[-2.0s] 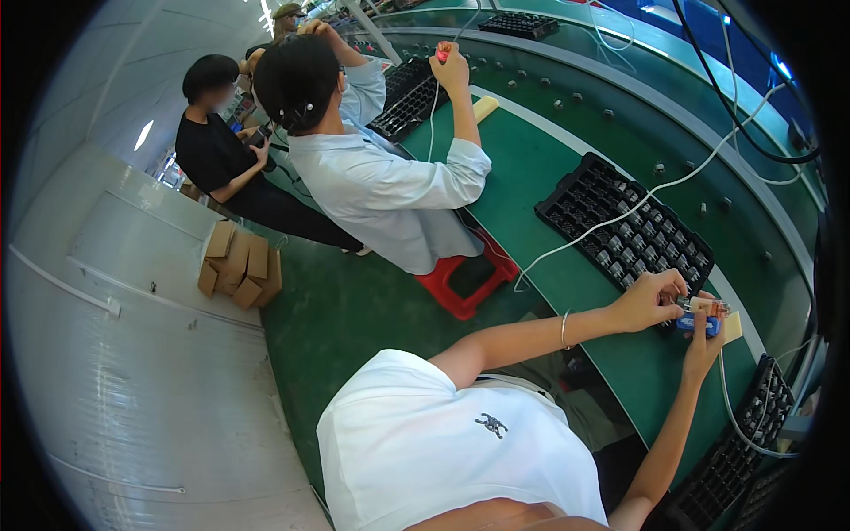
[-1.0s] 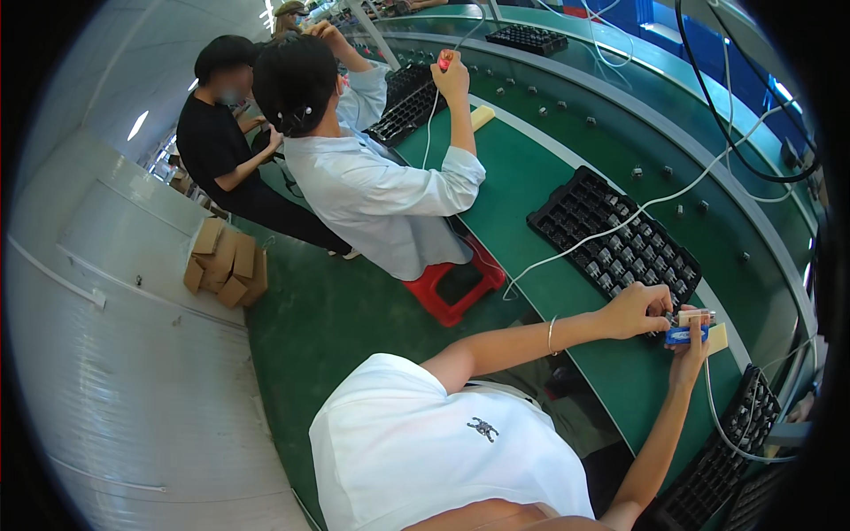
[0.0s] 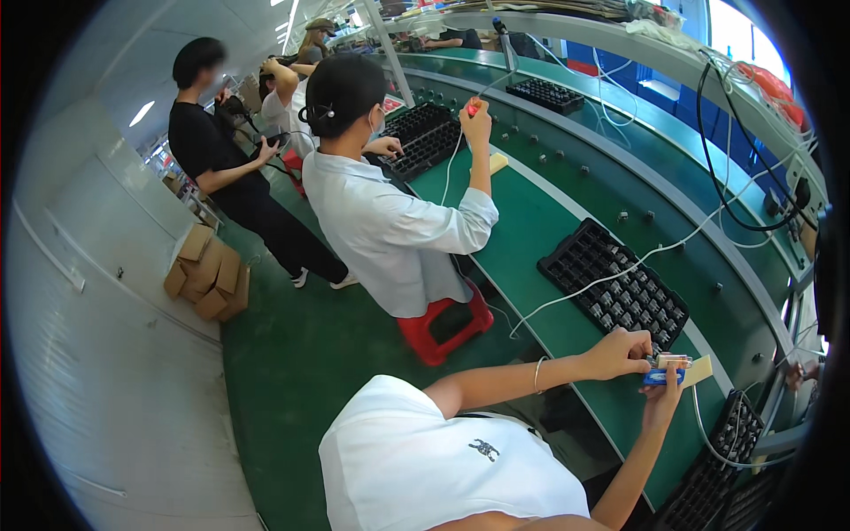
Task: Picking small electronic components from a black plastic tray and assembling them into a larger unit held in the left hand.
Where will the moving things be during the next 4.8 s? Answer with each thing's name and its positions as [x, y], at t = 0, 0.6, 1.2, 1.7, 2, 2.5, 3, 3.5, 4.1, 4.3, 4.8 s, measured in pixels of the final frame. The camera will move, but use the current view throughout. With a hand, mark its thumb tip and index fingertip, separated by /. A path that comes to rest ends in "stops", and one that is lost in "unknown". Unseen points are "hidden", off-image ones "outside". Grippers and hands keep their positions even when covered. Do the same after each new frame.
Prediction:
blue and orange clamp tester: [667, 372] [662, 387] [666, 383] [659, 381] [659, 384] [644, 393] [696, 392] [697, 378] [699, 372] [699, 374] [727, 312]
small gray pronged component: [653, 358] [655, 377] [659, 373] [650, 367] [644, 371] [628, 385] [685, 379] [686, 374] hidden hidden hidden
left hand: [645, 370]/[641, 356] [647, 387]/[645, 373] [650, 383]/[650, 370] [644, 371]/[645, 360] [642, 377]/[640, 364] [626, 392]/[624, 376] [600, 322]/[593, 309] [595, 306]/[584, 301] [640, 325]/[646, 321] [639, 331]/[644, 328] [640, 337]/[641, 329]
right hand: [673, 365]/[667, 355] [669, 381]/[660, 370] [677, 380]/[669, 367] [667, 373]/[661, 364] [666, 382]/[658, 370] [648, 391]/[641, 379] [693, 386]/[704, 381] [688, 374]/[701, 373] [690, 370]/[702, 369] [687, 370]/[705, 367] [716, 309]/[728, 308]

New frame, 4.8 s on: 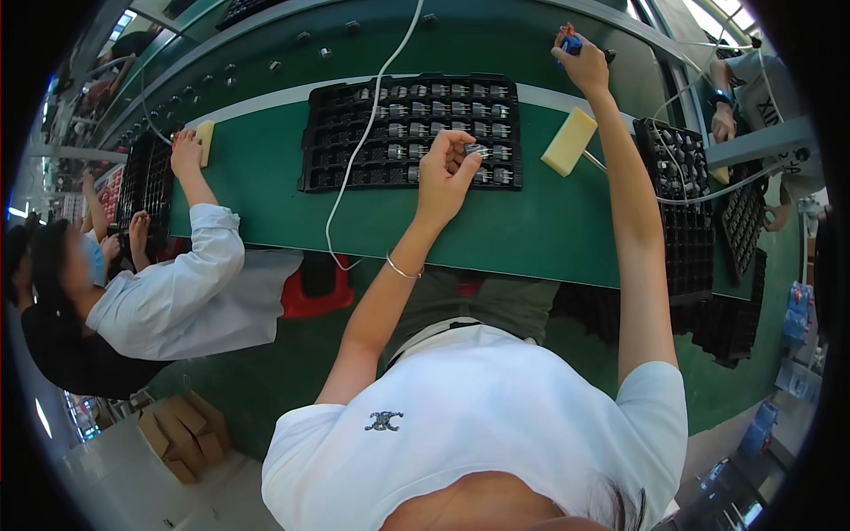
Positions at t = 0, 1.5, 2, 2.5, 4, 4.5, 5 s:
blue and orange clamp tester: [568, 42] [612, 140] [591, 135] [588, 130] [566, 42] [551, 188] [539, 195]
small gray pronged component: [473, 151] [586, 136] [573, 139] hidden hidden hidden hidden
small gray pronged component: hidden hidden hidden hidden [473, 182] [509, 193] [508, 202]
left hand: [478, 154]/[471, 145] [375, 98]/[358, 96] [358, 90]/[343, 96] [357, 89]/[345, 90] [484, 191]/[480, 174] [506, 202]/[504, 182] [511, 214]/[504, 195]
right hand: [553, 48]/[567, 38] [598, 134]/[609, 122] [574, 138]/[591, 127] [571, 136]/[587, 130] [549, 51]/[567, 49] [539, 185]/[531, 162] [533, 187]/[521, 176]

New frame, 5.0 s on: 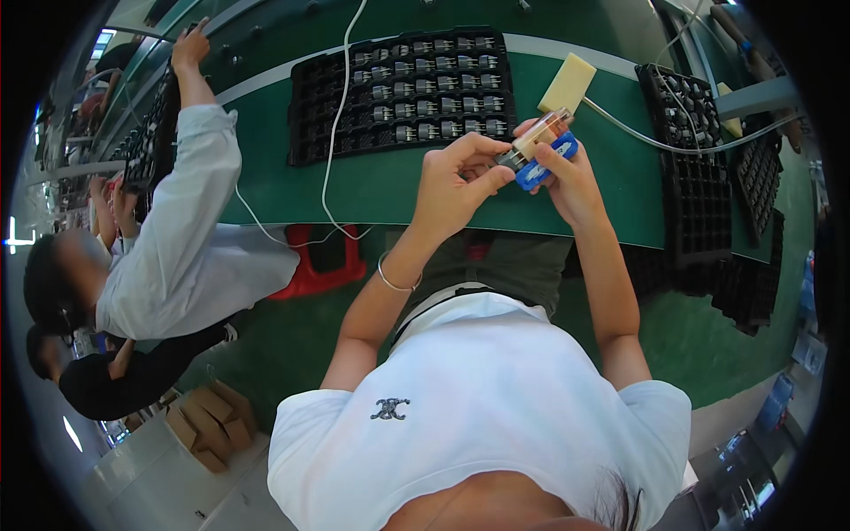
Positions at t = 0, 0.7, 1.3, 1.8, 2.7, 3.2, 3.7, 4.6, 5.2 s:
blue and orange clamp tester: [543, 150] [603, 81] [592, 74] [583, 27] [548, 102] [538, 149] [599, 96] [586, 79] hidden
small gray pronged component: [510, 159] [577, 83] hidden hidden hidden hidden hidden hidden hidden
small gray pronged component: hidden hidden [419, 111] [464, 125] [488, 129] [505, 154] [568, 92] [568, 84] hidden
left hand: [513, 172]/[505, 151] [388, 107]/[370, 117] [407, 104]/[413, 100] [459, 120]/[464, 116] [482, 131]/[475, 122] [508, 162]/[495, 149] [480, 141]/[473, 122] [409, 118]/[404, 116] [400, 111]/[396, 109]
right hand: [536, 142]/[521, 129] [585, 83]/[599, 67] [575, 81]/[595, 66] [565, 38]/[575, 24] [525, 106]/[527, 84] [525, 150]/[516, 131] [578, 96]/[580, 79] [568, 85]/[590, 79] [570, 69]/[589, 66]

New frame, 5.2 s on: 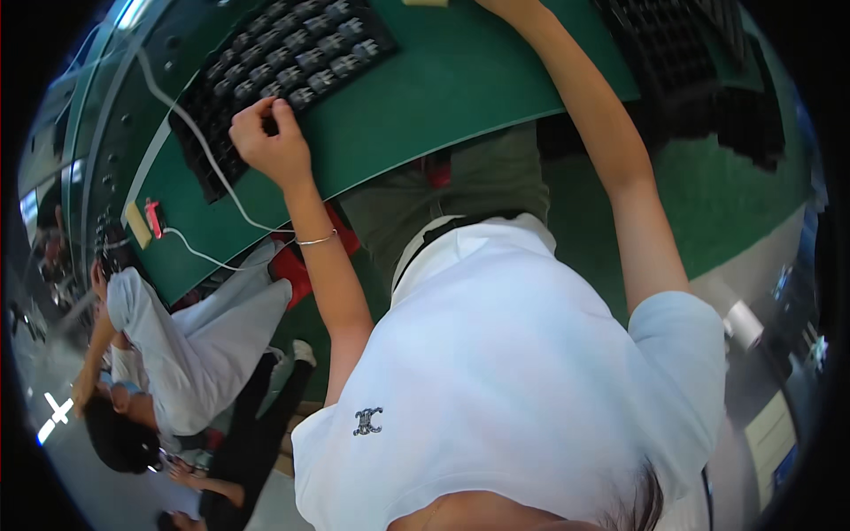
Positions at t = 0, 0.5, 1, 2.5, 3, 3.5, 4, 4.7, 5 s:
left hand: [280, 101]/[275, 101] [266, 104]/[261, 105] [261, 105]/[255, 105] [264, 113]/[259, 112] [284, 107]/[277, 107] [238, 112]/[233, 123] [234, 89]/[225, 105] [313, 36]/[310, 23] [314, 35]/[311, 37]

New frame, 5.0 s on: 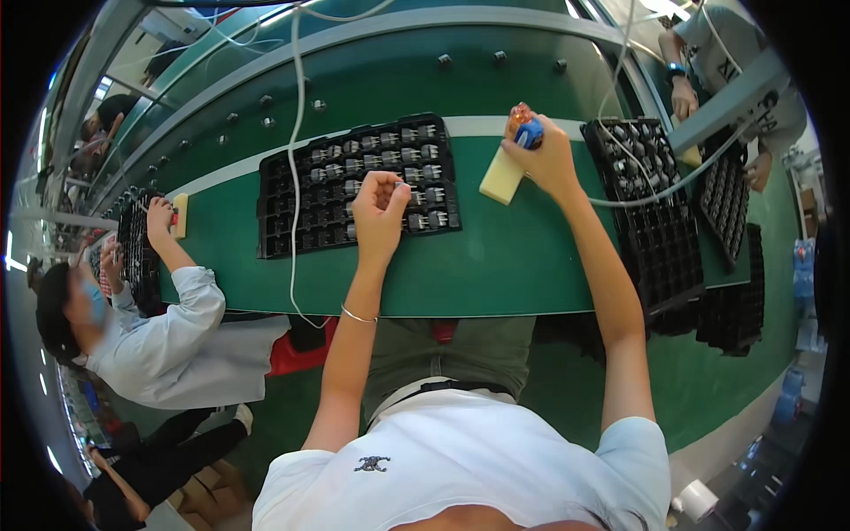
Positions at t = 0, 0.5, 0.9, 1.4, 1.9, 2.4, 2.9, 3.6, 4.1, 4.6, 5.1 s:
blue and orange clamp tester: [525, 127] [494, 62] [470, 177] [481, 212] [535, 147] [527, 143] [524, 130] [497, 67] [473, 200] [475, 222] [536, 150]
small gray pronged component: [402, 190] [406, 180] [426, 196] [451, 227] [514, 156] hidden hidden hidden hidden hidden hidden
small gray pronged component: hidden hidden hidden hidden hidden [380, 198] [402, 190] [403, 188] [441, 218] [448, 240] [513, 161]
left hand: [404, 183]/[401, 183] [408, 184]/[400, 175] [427, 203]/[411, 197] [451, 238]/[433, 221] [358, 199]/[342, 209] [369, 190]/[370, 190] [401, 186]/[406, 177] [405, 191]/[394, 182] [448, 228]/[427, 216] [460, 259]/[437, 236] [359, 221]/[342, 230]
right hand: [507, 138]/[520, 120] [485, 76]/[497, 68] [465, 162]/[452, 160] [476, 212]/[462, 197] [517, 155]/[535, 128] [511, 157]/[526, 136] [508, 139]/[522, 116] [477, 77]/[490, 74] [459, 199]/[452, 184] [467, 220]/[452, 204] [515, 157]/[530, 136]

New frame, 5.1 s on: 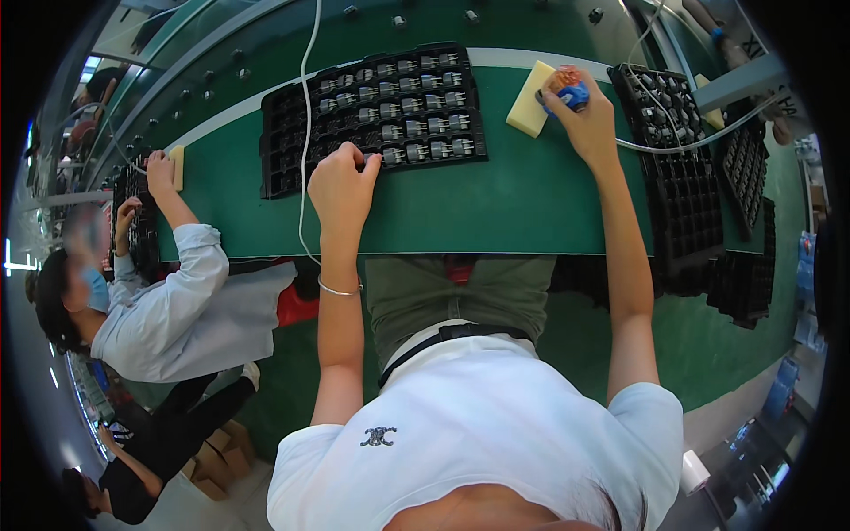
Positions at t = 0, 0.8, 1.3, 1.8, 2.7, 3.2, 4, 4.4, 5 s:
blue and orange clamp tester: [567, 89] [556, 83] [554, 84] [553, 82] [527, 3] [530, 48] [529, 170] [578, 80] [555, 80]
small gray pronged component: hidden [420, 144] [417, 142] [422, 148] [426, 150] [433, 140] [500, 185] [551, 89] hidden
left hand: [376, 156]/[357, 166] [418, 145]/[413, 139] [422, 142]/[419, 132] [433, 146]/[423, 141] [438, 147]/[427, 136] [441, 149]/[429, 135] [510, 208]/[486, 179] [423, 145]/[392, 155] [390, 142]/[380, 143]
right hand: [546, 93]/[560, 75] [536, 93]/[554, 77] [536, 94]/[553, 77] [536, 96]/[554, 76] [511, 13]/[524, 2] [519, 36]/[510, 45] [526, 153]/[504, 153] [566, 75]/[570, 59] [538, 90]/[558, 71]

